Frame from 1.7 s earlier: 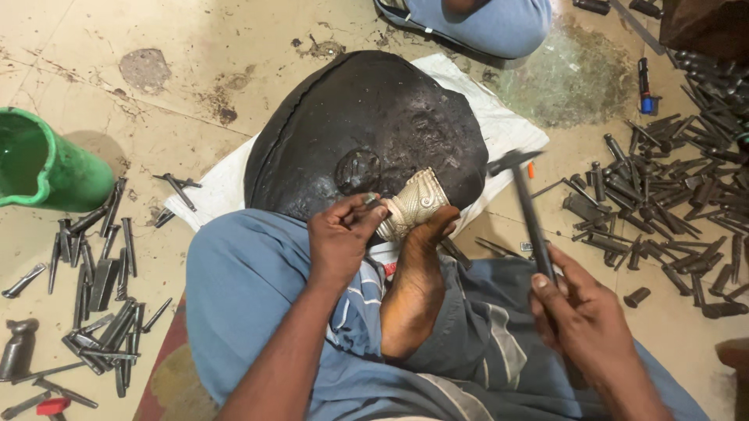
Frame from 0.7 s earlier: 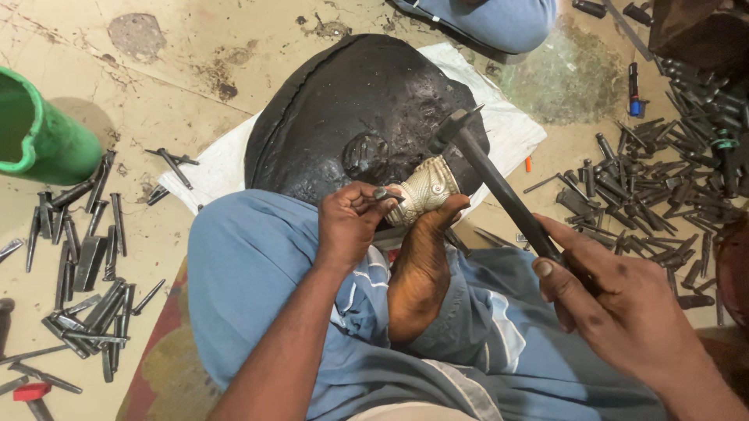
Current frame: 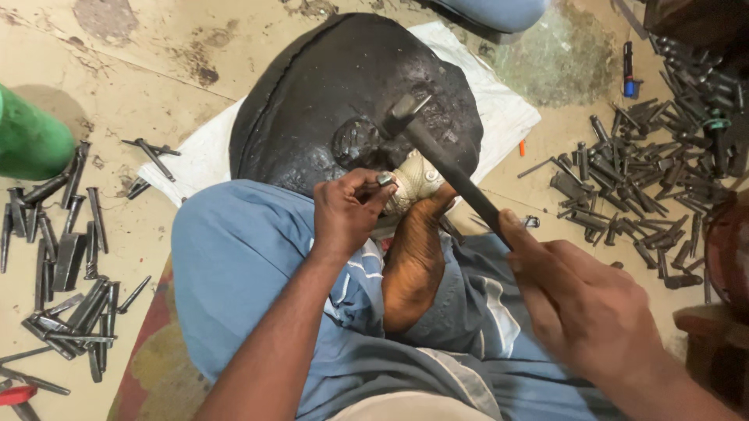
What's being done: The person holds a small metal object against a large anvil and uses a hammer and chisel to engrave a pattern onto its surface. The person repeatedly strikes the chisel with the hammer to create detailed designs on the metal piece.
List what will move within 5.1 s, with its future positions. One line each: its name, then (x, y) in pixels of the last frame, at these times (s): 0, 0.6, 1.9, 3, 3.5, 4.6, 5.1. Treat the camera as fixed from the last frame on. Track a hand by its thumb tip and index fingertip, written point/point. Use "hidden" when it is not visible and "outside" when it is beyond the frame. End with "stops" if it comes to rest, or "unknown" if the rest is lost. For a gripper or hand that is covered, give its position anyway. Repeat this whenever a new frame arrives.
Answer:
cross-peen hammer with dark handle: (459, 181) (485, 188) (521, 166) (467, 169) (493, 187) (485, 159) (477, 93)
flat wide steel chisel: (384, 180) (398, 174) (385, 167) (393, 164) hidden (361, 152) (360, 158)
left hand: (393, 187)/(386, 178) (404, 185)/(392, 178) (396, 174)/(386, 171) (398, 177)/(387, 171) (410, 171)/(399, 162) (374, 159)/(369, 158) (370, 167)/(365, 164)
right hand: (517, 266)/(504, 209) (523, 259)/(521, 212) (551, 251)/(557, 205) (521, 255)/(510, 208) (525, 249)/(520, 214) (522, 231)/(526, 191) (525, 174)/(532, 127)

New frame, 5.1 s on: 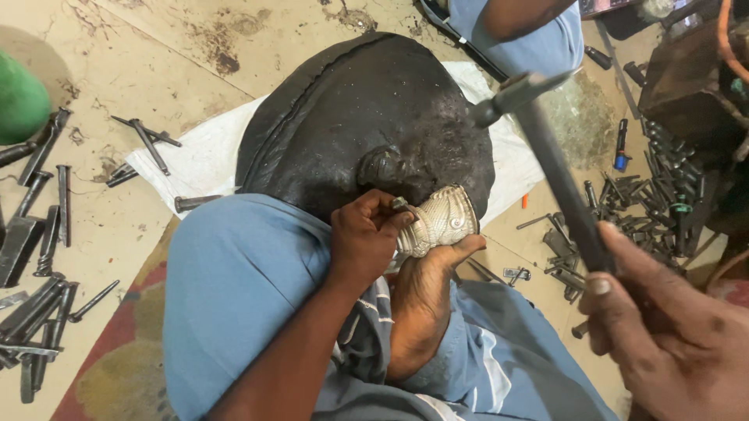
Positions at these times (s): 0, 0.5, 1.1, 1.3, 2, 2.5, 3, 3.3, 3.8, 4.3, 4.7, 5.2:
cross-peen hammer with dark handle: (559, 181) (586, 134) (557, 179) (528, 225) (580, 286) (498, 324) (518, 333) (566, 334) (522, 318) (553, 313) (644, 336) (565, 312)
flat wide steel chisel: (399, 203) (403, 203) (423, 198) (431, 198) (356, 169) (365, 182) (412, 234) (412, 240) (413, 242) (429, 236) (431, 233) (440, 232)
left hand: (408, 215)/(402, 211) (412, 217)/(404, 212) (429, 215)/(416, 206) (440, 214)/(428, 201) (390, 182)/(385, 175) (391, 203)/(387, 192) (444, 257)/(432, 252) (441, 263)/(427, 260) (443, 264)/(432, 259) (457, 260)/(447, 253) (466, 259)/(448, 251) (472, 255)/(461, 246)
right hand: (604, 281)/(615, 232) (582, 267)/(598, 199) (598, 269)/(608, 226) (562, 291)/(561, 258) (588, 344)/(582, 313) (516, 365)/(505, 344) (520, 385)/(519, 356) (566, 406)/(571, 365) (568, 416)/(553, 356) (578, 406)/(603, 379) outside/(695, 415) (576, 400)/(600, 370)

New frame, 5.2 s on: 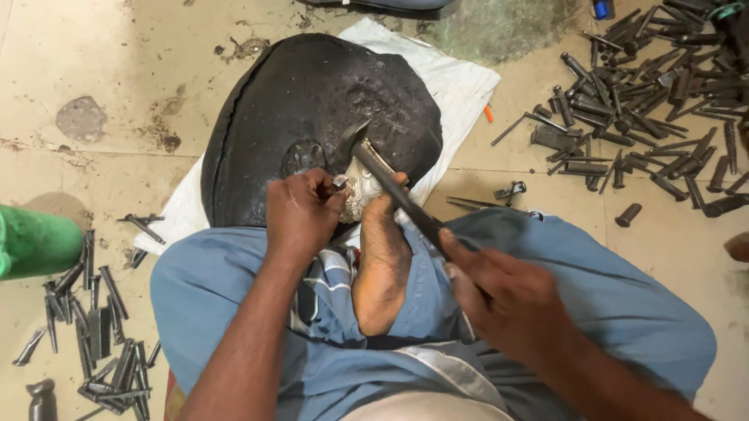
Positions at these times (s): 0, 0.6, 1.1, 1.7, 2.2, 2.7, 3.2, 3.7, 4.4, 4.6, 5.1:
cross-peen hammer with dark handle: (404, 201) (481, 242) hidden hidden hidden hidden hidden (442, 228) (471, 209) (479, 206) (453, 163)
flat wide steel chisel: (339, 182) (90, 231) (132, 280) (169, 323) (172, 326) (172, 326) (172, 326) (172, 326) (172, 326) (172, 326) hidden
slim dark steel punch: hidden hidden hidden hidden hidden hidden hidden hidden (246, 181) (312, 144) (333, 138)
left hand: (346, 190)/(331, 187) (126, 228)/(114, 231) (194, 351)/(190, 345) (180, 335)/(183, 335) (191, 341)/(192, 335) (188, 341)/(195, 332) (152, 354)/(163, 355) outside (266, 182)/(262, 177) (322, 161)/(315, 155) (333, 158)/(330, 148)
right hand: (459, 278)/(448, 239) (504, 280)/(499, 261) (374, 209)/(373, 201) (357, 194)/(360, 186) (358, 194)/(362, 187) (358, 193)/(362, 186) (360, 193)/(364, 186) (459, 235)/(457, 225) (476, 258)/(484, 236) (491, 267)/(502, 238) (477, 226)/(478, 188)

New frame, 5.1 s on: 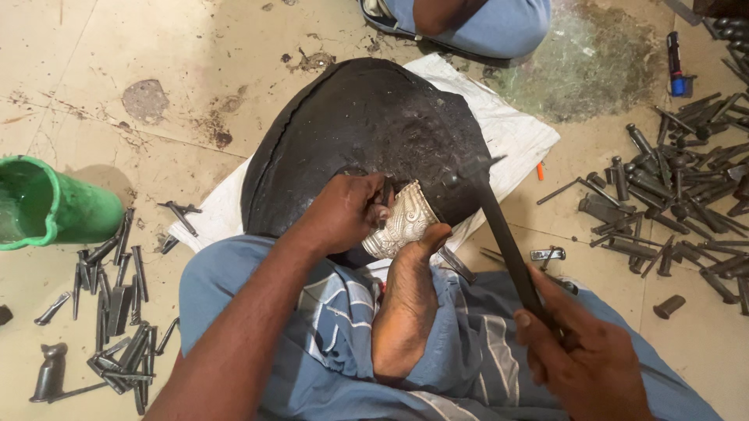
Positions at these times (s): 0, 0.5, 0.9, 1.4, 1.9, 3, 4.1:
cross-peen hammer with dark handle: (506, 243) (474, 210) (580, 161) (517, 180) (503, 209) (492, 240) (601, 219)
slim dark steel punch: (386, 192) (388, 195) (387, 194) (386, 191) (385, 189) (393, 209) (392, 210)
left hand: (381, 211)/(381, 202) (384, 214)/(377, 204) (385, 214)/(376, 202) (383, 213)/(374, 202) (387, 209)/(376, 199) (395, 228)/(388, 222) (391, 227)/(386, 223)
right hand: (521, 320)/(528, 275) (515, 298)/(511, 246) (572, 245)/(579, 192) (554, 273)/(557, 229) (537, 280)/(540, 241) (517, 330)/(523, 280) (605, 347)/(614, 305)

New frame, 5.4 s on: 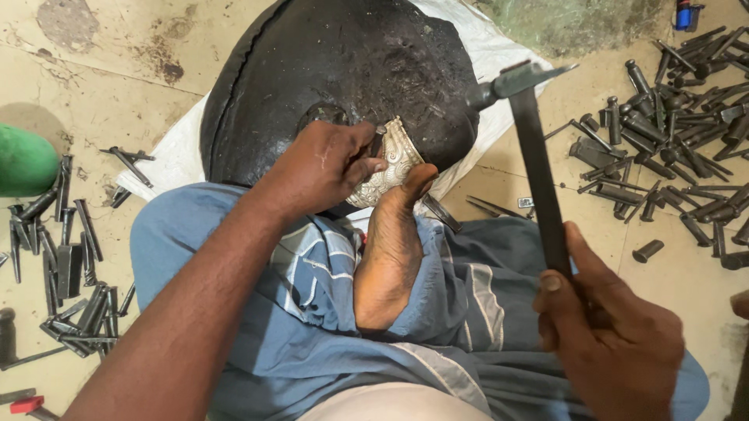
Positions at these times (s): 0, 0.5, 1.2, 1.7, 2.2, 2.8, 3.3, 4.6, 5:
cross-peen hammer with dark handle: (541, 181) (498, 193) (552, 178) (515, 203) (533, 165) (436, 105) (469, 123) (438, 105) (276, 147)
embossed silver metal piece: (390, 165) (390, 165) (390, 165) (390, 165) (390, 165) (387, 163) (390, 146) (370, 149) (370, 149)
slim dark steel punch: (377, 140) (381, 148) (396, 153) (401, 157) (266, 174) (292, 192) (265, 145) (290, 116) (302, 123)
left hand: (383, 164)/(355, 156) (388, 168)/(370, 156) (391, 175)/(390, 156) (391, 177)/(403, 154) (286, 169)/(290, 174) (311, 188)/(315, 191) (279, 134)/(287, 133) (304, 125)/(291, 121) (306, 139)/(296, 123)
right hand: (556, 287)/(572, 243) (513, 254)/(528, 207) (523, 283)/(543, 242) (500, 291)/(517, 252) (509, 228)/(514, 225) (420, 143)/(429, 141) (438, 143)/(450, 151) (503, 237)/(525, 154) (318, 250)/(310, 181)

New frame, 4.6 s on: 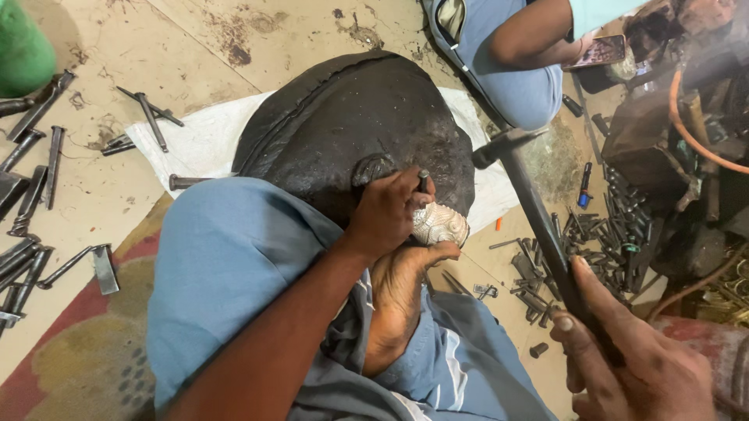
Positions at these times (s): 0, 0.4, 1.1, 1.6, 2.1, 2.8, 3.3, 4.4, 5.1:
cross-peen hammer with dark handle: (541, 228) (491, 227) (586, 230) (573, 215) (490, 230) (591, 214) (590, 194) hidden (688, 258)
slim dark steel punch: (423, 182) (422, 189) (414, 173) (427, 182) (428, 187) (420, 164) (429, 162) (437, 168) (417, 173)
left hand: (430, 193)/(423, 187) (415, 201)/(422, 188) (425, 179)/(416, 177) (430, 192)/(417, 186) (432, 196)/(418, 191) (430, 174)/(423, 172) (426, 173)/(428, 168) (424, 179)/(431, 170) (418, 189)/(414, 182)
right hand: (575, 334)/(593, 284) (516, 315)/(520, 264) (599, 335)/(621, 281) (597, 318)/(614, 272) (548, 305)/(552, 264) (598, 315)/(622, 270) (601, 287)/(607, 243) (588, 291)/(612, 243) (655, 342)/(647, 327)

